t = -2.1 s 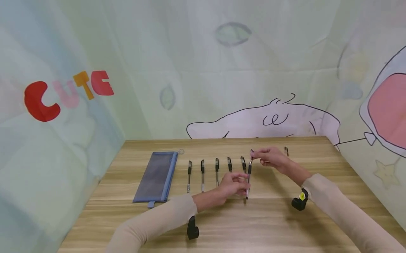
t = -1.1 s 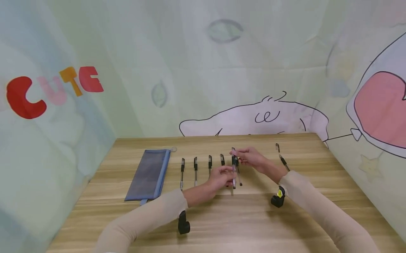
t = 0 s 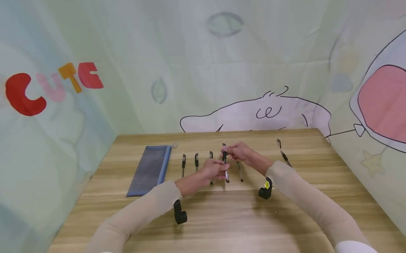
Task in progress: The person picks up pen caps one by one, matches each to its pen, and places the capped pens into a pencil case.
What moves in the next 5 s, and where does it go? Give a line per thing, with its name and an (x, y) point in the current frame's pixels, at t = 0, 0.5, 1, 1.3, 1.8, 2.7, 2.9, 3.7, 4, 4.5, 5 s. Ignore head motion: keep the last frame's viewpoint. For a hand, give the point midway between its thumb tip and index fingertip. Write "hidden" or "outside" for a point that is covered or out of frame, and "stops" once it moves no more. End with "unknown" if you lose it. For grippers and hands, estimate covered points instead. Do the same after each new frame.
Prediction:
black gel pen: (226, 164) (227, 160) (228, 163) (230, 165) (240, 164) (253, 164) stops
black pen cap: (224, 149) (227, 145) (228, 147) (228, 149) (238, 150) (251, 153) stops
left hand: (222, 166) (220, 162) (222, 166) (224, 167) (234, 166) (247, 164) (247, 167) (250, 162) (258, 160) (276, 162) (283, 164)
right hand: (215, 149) (217, 146) (221, 148) (227, 149) (241, 150) (263, 154) (263, 156) (266, 158) (275, 157) (292, 154) (296, 158)

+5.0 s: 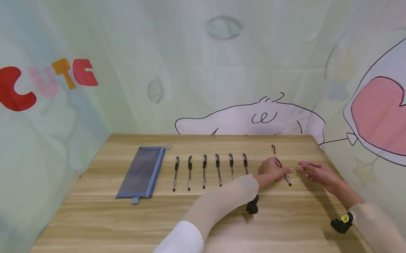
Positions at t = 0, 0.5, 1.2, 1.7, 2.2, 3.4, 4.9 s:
black gel pen: (283, 171) (281, 172) (273, 172) (273, 174) (268, 169) (210, 173) (216, 175)
black pen cap: (273, 149) (273, 149) (273, 149) (273, 149) (273, 149) (273, 149) (244, 141)
left hand: (277, 170) (272, 172) (265, 176) (265, 177) (261, 172) (209, 173) (213, 175)
right hand: (290, 163) (289, 166) (287, 167) (285, 166) (282, 165) (266, 147) (233, 143)

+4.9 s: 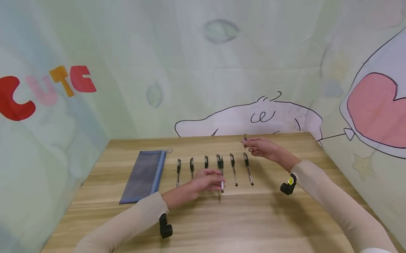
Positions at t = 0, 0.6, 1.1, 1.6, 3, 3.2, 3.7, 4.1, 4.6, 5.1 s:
black gel pen: (222, 175) (225, 173) (228, 174) (228, 174) (228, 169) (228, 167) (222, 168) (235, 167) (249, 161) (264, 167)
black pen cap: (245, 141) (232, 144) (232, 147) (230, 150) (226, 152) (226, 151) (222, 153) (233, 151) (248, 147) (261, 155)
left hand: (216, 176) (219, 175) (222, 175) (222, 174) (222, 171) (222, 170) (216, 168) (228, 166) (242, 161) (257, 170)
right hand: (234, 143) (223, 144) (221, 148) (221, 152) (218, 155) (220, 156) (244, 157) (254, 160) (264, 161) (270, 163)

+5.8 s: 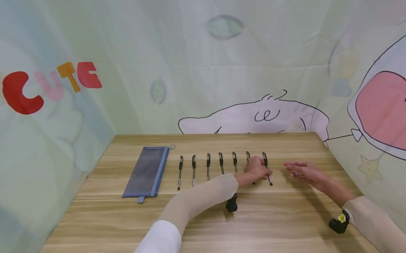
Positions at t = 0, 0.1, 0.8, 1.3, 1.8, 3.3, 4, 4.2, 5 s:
left hand: (260, 168) (260, 167) (222, 159) (170, 160) (148, 165) (150, 170) (147, 171) stops
right hand: (274, 165) (275, 165) (270, 164) (259, 161) (228, 158) (172, 164) stops

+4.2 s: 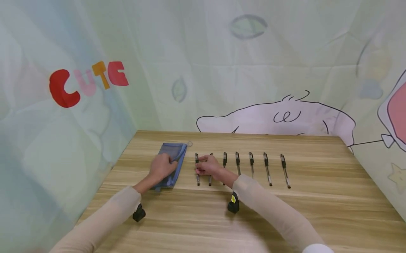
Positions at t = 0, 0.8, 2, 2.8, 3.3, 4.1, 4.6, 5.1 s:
black gel pen: (197, 169) (197, 169) (200, 168) (192, 166) (184, 164) (178, 165) stops
right hand: (189, 161) (190, 159) (192, 167) (185, 162) (178, 158) (170, 163) (176, 166) (195, 161)

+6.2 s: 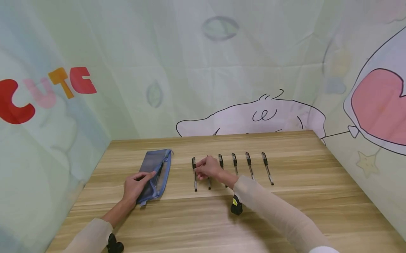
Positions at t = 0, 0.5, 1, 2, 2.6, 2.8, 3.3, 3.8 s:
black gel pen: (195, 174) (194, 174) (193, 174) (181, 172) (167, 170) (164, 172) (160, 175) (160, 175)
right hand: (188, 168) (185, 168) (185, 172) (175, 166) (163, 167) (158, 170) (155, 172) (155, 173)

